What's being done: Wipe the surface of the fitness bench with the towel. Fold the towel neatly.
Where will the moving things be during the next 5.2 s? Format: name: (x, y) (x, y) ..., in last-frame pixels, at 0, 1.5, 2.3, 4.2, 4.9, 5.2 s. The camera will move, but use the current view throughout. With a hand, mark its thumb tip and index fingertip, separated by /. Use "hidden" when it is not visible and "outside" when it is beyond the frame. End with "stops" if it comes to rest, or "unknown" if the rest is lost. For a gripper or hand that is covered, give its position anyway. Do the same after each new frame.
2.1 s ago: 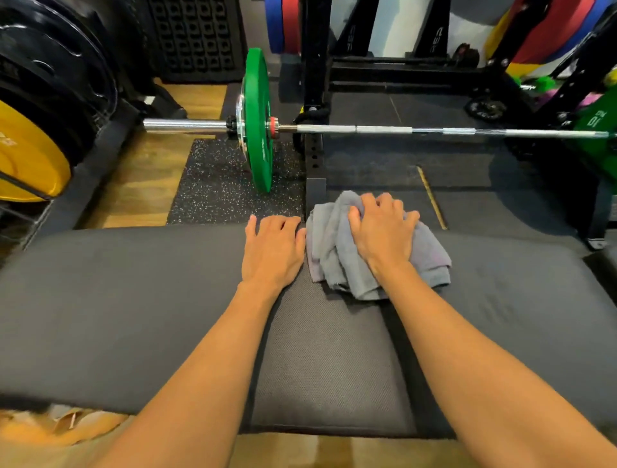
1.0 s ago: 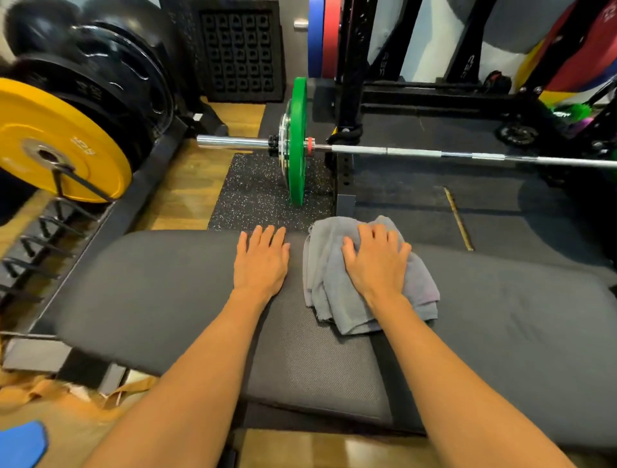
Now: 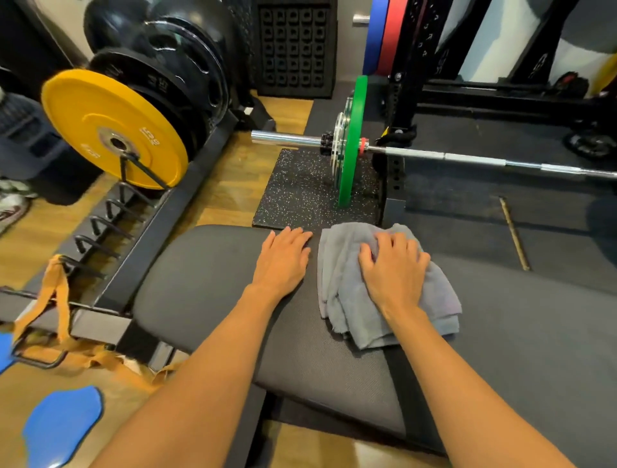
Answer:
gray towel: (383, 285) (303, 251) (250, 253) (263, 164) (205, 136) (266, 168)
left hand: (306, 246)/(309, 230) (241, 235)/(247, 221) (203, 218)/(215, 212) (227, 48)/(211, 77) outside (124, 42)/(130, 40)
right hand: (369, 248)/(376, 249) (286, 213)/(299, 216) (237, 213)/(251, 217) (318, 17)/(280, 70) (371, 50)/(351, 36) outside

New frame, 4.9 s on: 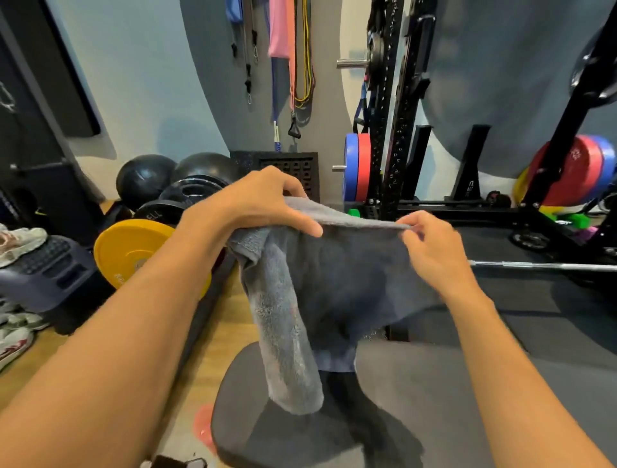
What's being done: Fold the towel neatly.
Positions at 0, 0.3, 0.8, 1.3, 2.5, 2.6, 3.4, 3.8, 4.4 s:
gray towel: (323, 285) (357, 300) (348, 280) (364, 291) (402, 310) (398, 306) (351, 269) (365, 353) (349, 378)
left hand: (326, 231)/(311, 213) (271, 236)/(275, 235) (298, 199)/(314, 193) (364, 202)/(373, 199) (408, 337)/(386, 342) (407, 314)/(402, 310) (327, 209)/(333, 203) (317, 370)/(327, 341) (329, 369)/(304, 351)
right hand: (406, 234)/(394, 227) (422, 194)/(403, 193) (429, 183)/(422, 207) (390, 190)/(388, 154) (391, 217)/(391, 224) (394, 210)/(381, 213) (415, 202)/(406, 200) (428, 335)/(420, 344) (366, 360)/(383, 343)

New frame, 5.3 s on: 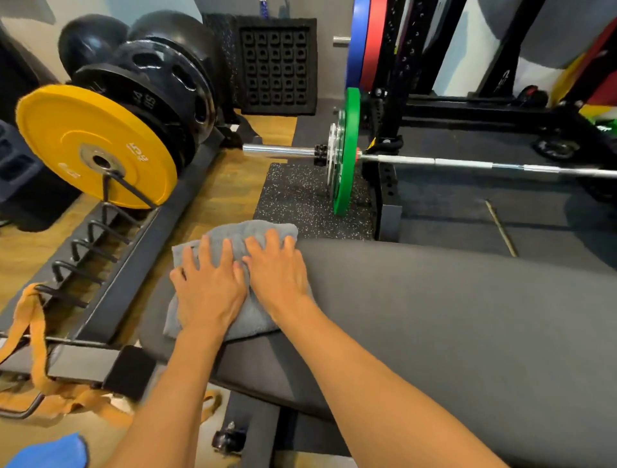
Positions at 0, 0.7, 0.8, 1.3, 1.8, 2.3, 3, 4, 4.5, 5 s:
gray towel: (239, 280) outside outside outside (318, 342) (193, 261) (567, 303) outside outside outside
left hand: (235, 264)/(225, 247) outside outside outside (301, 346)/(293, 314) (173, 245)/(173, 251) (578, 294)/(557, 264) outside outside outside
right hand: (245, 255)/(253, 242) outside outside outside (311, 328)/(329, 306) (188, 235)/(203, 229) (587, 287)/(589, 271) outside outside outside

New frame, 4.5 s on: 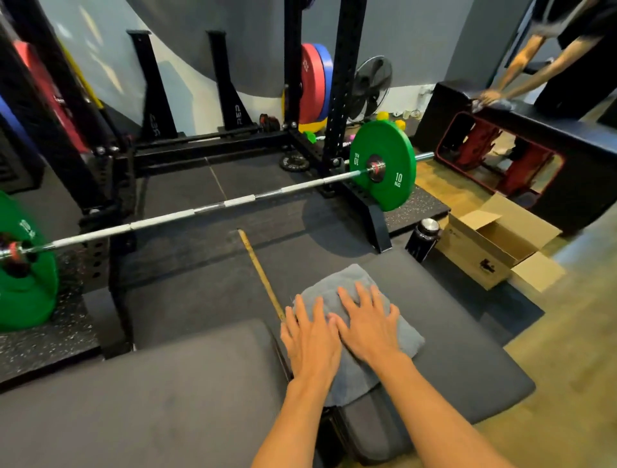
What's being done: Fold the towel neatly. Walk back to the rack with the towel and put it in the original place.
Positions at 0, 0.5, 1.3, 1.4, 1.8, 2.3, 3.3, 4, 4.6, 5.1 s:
gray towel: (349, 333) (349, 323) (440, 312) (459, 334) (409, 390) (341, 303) (450, 323) (432, 302) (521, 292) outside
left hand: (330, 315)/(315, 294) (324, 302)/(315, 292) (444, 290)/(428, 272) (460, 313)/(440, 292) (388, 374)/(372, 344) (320, 283)/(307, 274) (446, 307)/(407, 284) (406, 260)/(390, 263) (493, 244)/(484, 254) outside
right hand: (332, 312)/(341, 288) (332, 299)/(338, 287) (451, 287)/(450, 277) (465, 308)/(465, 294) (398, 369)/(404, 346) (322, 280)/(327, 273) (472, 295)/(484, 303) (462, 265)/(464, 276) (578, 258)/(561, 265) outside

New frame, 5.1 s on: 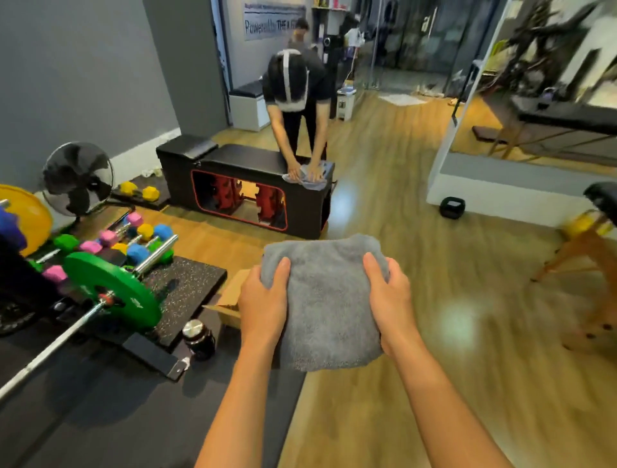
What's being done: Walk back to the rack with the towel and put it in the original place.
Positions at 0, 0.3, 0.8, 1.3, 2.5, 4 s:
gray towel: (326, 303) (419, 186) (459, 92) (446, 58) (433, 35) (500, 69)
left hand: (283, 258)/(284, 268) (382, 138)/(381, 159) (439, 65)/(437, 80) (435, 36)/(434, 46) (429, 22)/(428, 27) (515, 63)/(518, 67)
right hand: (366, 255)/(361, 264) (473, 140)/(462, 158) (498, 62)/(489, 77) (470, 39)/(464, 47) (445, 25)/(443, 31) (498, 64)/(498, 66)

